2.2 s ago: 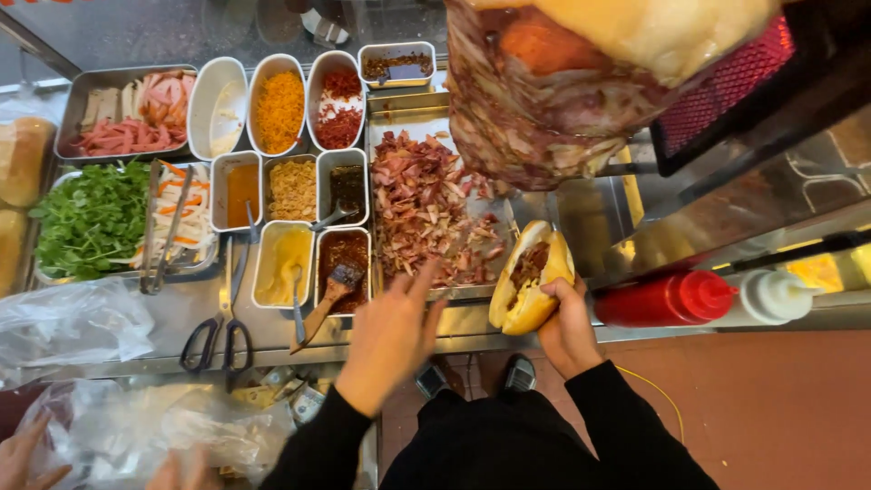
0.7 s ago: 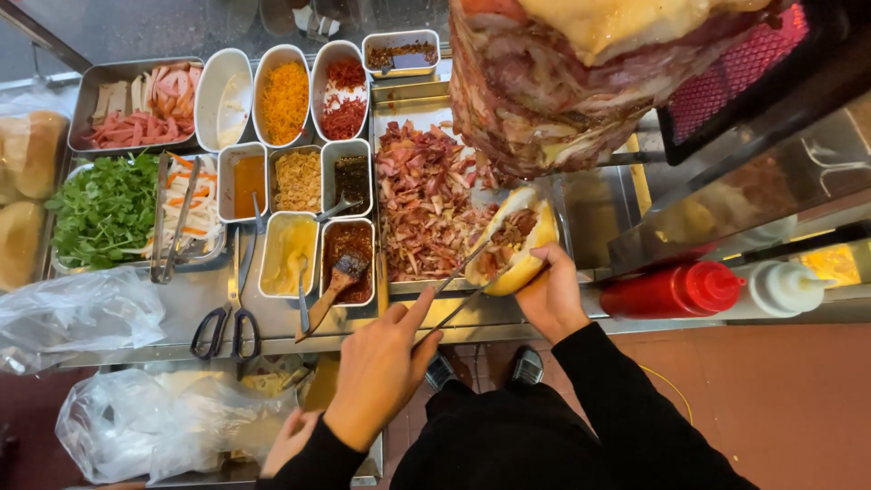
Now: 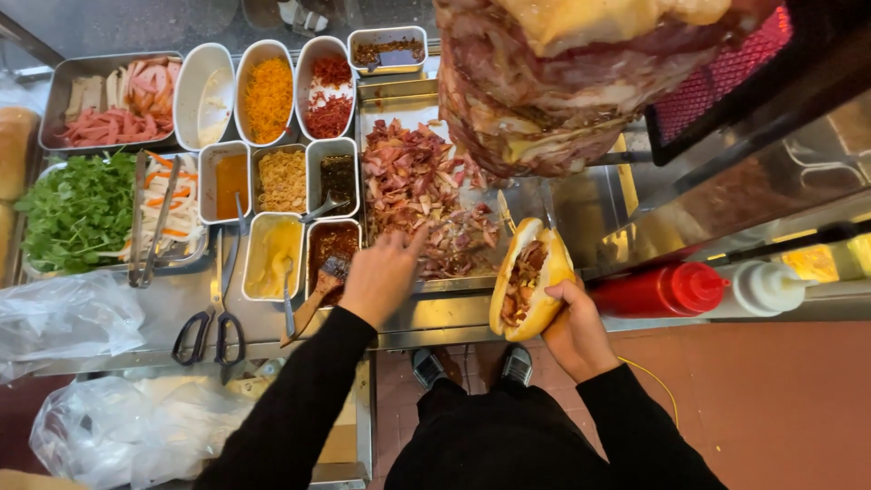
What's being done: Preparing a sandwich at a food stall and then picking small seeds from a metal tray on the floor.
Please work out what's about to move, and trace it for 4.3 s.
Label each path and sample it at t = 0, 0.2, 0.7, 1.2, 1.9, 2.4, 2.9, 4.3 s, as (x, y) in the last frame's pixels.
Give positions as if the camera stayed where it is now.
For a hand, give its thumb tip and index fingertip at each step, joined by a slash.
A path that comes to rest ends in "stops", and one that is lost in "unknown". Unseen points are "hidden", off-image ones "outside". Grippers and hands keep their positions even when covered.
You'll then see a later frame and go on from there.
meat-filled baguette: (531, 279) (537, 280) (526, 275) (495, 263) (531, 280) (535, 284) (529, 271) (520, 334)
thin metal meat tongs: (435, 249) (439, 238) (443, 231) (468, 262) (446, 252) (466, 249) (465, 286) (422, 230)
left hand: (416, 264)/(424, 230) (410, 266)/(416, 227) (422, 258)/(429, 233) (455, 312)/(450, 278) (444, 290)/(428, 262) (449, 290)/(445, 257) (450, 337)/(453, 297) (416, 270)/(397, 236)
right hand: (541, 285)/(554, 261) (545, 284)/(553, 259) (535, 278)/(544, 250) (510, 270)/(519, 245) (540, 291)/(560, 261) (543, 291)/(560, 259) (538, 277)/(566, 250) (594, 310)/(520, 289)

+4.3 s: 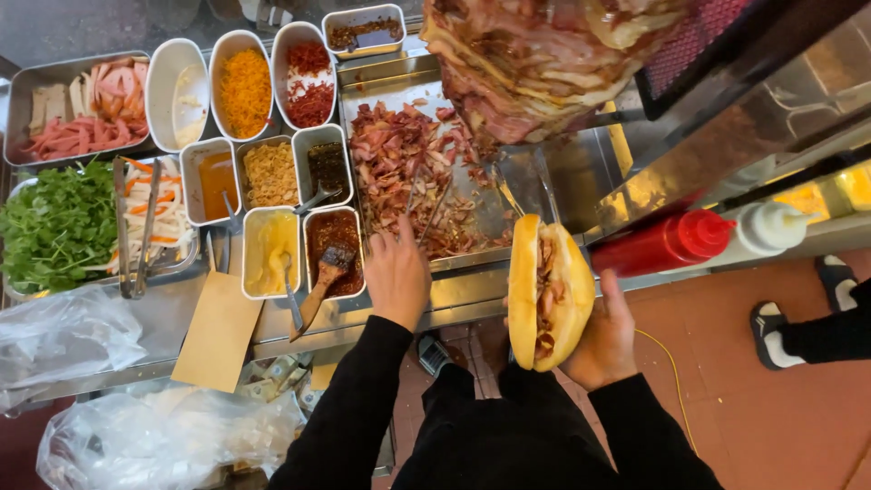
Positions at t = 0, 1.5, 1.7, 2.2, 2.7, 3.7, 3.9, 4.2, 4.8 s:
meat-filled baguette: (548, 293) (190, 306) (193, 302) (162, 326) (156, 334) stops
slotted metal tongs: (528, 195) (528, 195) (528, 195) (528, 195) (528, 195) (528, 195) (541, 203) (496, 252) outside
brown paper sheet: (219, 331) (219, 331) (219, 331) (226, 352) outside outside outside outside outside
left hand: (422, 252)/(400, 219) (173, 350)/(130, 313) (171, 346)/(130, 307) (171, 416)/(161, 373) outside (581, 236)/(543, 174) (549, 255)/(524, 194) (492, 305)/(484, 253) outside
right hand: (612, 267)/(534, 256) (290, 408)/(288, 397) (242, 386)/(273, 375) (248, 378)/(249, 379) outside/(391, 473) outside outside outside outside

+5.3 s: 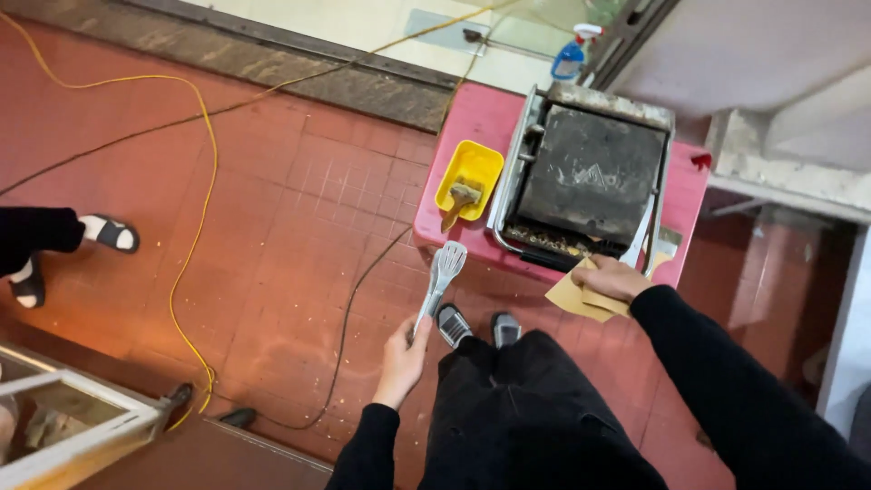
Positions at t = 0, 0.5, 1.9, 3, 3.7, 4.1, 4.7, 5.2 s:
slotted metal tongs: (438, 286) (492, 262) outside hidden hidden hidden hidden hidden
brown paper sheet: (582, 294) (747, 121) (428, 280) (456, 324) (580, 307) (573, 302) stops
sandwich press lid: (593, 174) (630, 108) hidden (592, 180) stops
dark wooden-handled basting brush: (460, 200) (460, 200) (460, 200) (460, 200) (460, 193) (476, 170) (477, 184) (471, 178)
left hand: (429, 315)/(428, 313) (486, 288)/(487, 289) outside outside (456, 213)/(434, 200) (477, 174)/(483, 162) (470, 189)/(472, 188) (469, 185)/(468, 180)
right hand: (567, 278)/(581, 270) (708, 94)/(730, 112) (413, 262)/(397, 250) (438, 306)/(424, 295) (573, 281)/(577, 262) (575, 275)/(571, 252) stops

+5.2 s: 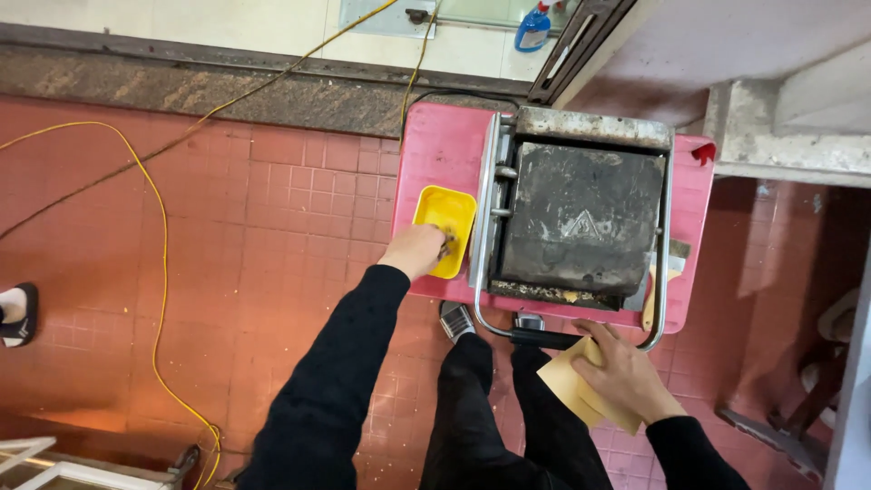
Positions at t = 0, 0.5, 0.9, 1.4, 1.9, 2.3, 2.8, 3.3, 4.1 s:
brown paper sheet: (581, 385) (590, 388) (667, 396) (793, 145) (794, 106) (793, 100) (787, 104) (800, 156) (622, 395)
sandwich press lid: (582, 218) (578, 218) (596, 211) (590, 114) (588, 101) (588, 107) (586, 106) (604, 117) (585, 221)
dark wooden-handled basting brush: (444, 242) (436, 249) (408, 352) (598, 203) (601, 188) (673, 269) (671, 264) (546, 325) (435, 260)
left hand: (443, 253)/(441, 243) (432, 270)/(436, 247) (401, 352)/(398, 329) (589, 226)/(596, 202) (576, 204)/(590, 194) (676, 278)/(658, 288) (658, 279)/(659, 278) (551, 360)/(558, 329) (409, 349)/(403, 325)
right hand: (580, 359)/(572, 322) (581, 360)/(582, 347) (631, 357)/(646, 350) (794, 64)/(830, 88) (810, 22)/outside (809, 12)/(836, 14) (798, 19)/(836, 33) (793, 76)/(836, 95) (589, 384)/(612, 345)

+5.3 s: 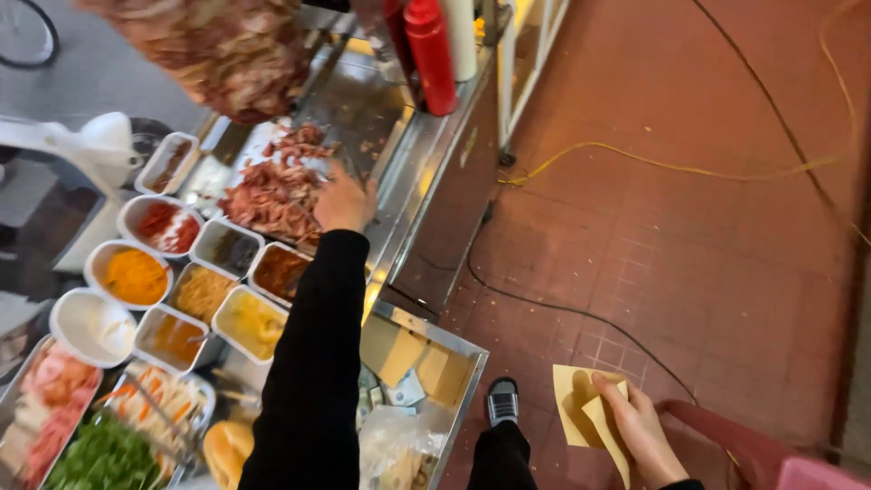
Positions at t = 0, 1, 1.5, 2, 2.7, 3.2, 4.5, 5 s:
slotted metal tongs: (333, 170) (589, 241) outside outside outside outside outside outside
brown paper sheet: (589, 408) outside outside outside outside outside (454, 472) outside
flat toasted baguette: outside outside outside outside outside outside (447, 478) outside
left hand: (373, 179)/(328, 160) (573, 288)/(546, 256) outside outside outside outside outside outside
right hand: (596, 376)/(589, 383) outside outside outside outside outside (446, 470)/(437, 458) (393, 465)/(402, 426)

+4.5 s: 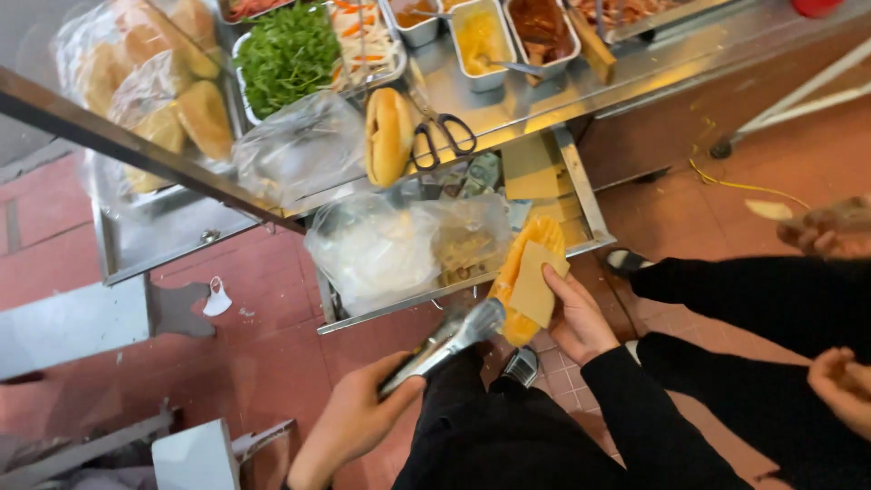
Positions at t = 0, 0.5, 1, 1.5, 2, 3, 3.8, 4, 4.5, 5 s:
slotted metal tongs: (442, 347) (436, 310) (435, 240) (438, 251) (407, 268) outside outside outside outside outside
brown paper sheet: (535, 282) (471, 275) (448, 213) (494, 201) (494, 201) hidden hidden hidden hidden hidden
brown paper sheet: hidden hidden hidden (523, 167) (531, 171) outside outside outside outside outside
flat toasted baguette: (528, 279) (466, 280) (449, 218) (489, 212) (489, 212) (489, 212) hidden hidden hidden hidden
small clear plastic bag: (465, 238) (465, 238) (458, 225) (477, 219) (481, 216) (481, 216) hidden hidden hidden hidden
left hand: (420, 381)/(422, 356) (415, 335)/(410, 360) (429, 270)/(438, 290) (431, 272)/(428, 274) (386, 294)/(398, 286) outside outside outside outside outside
right hand: (546, 270)/(535, 260) (499, 235)/(519, 223) (492, 251)/(496, 258) (492, 210)/(502, 233) (543, 193)/(537, 176) outside outside outside outside outside

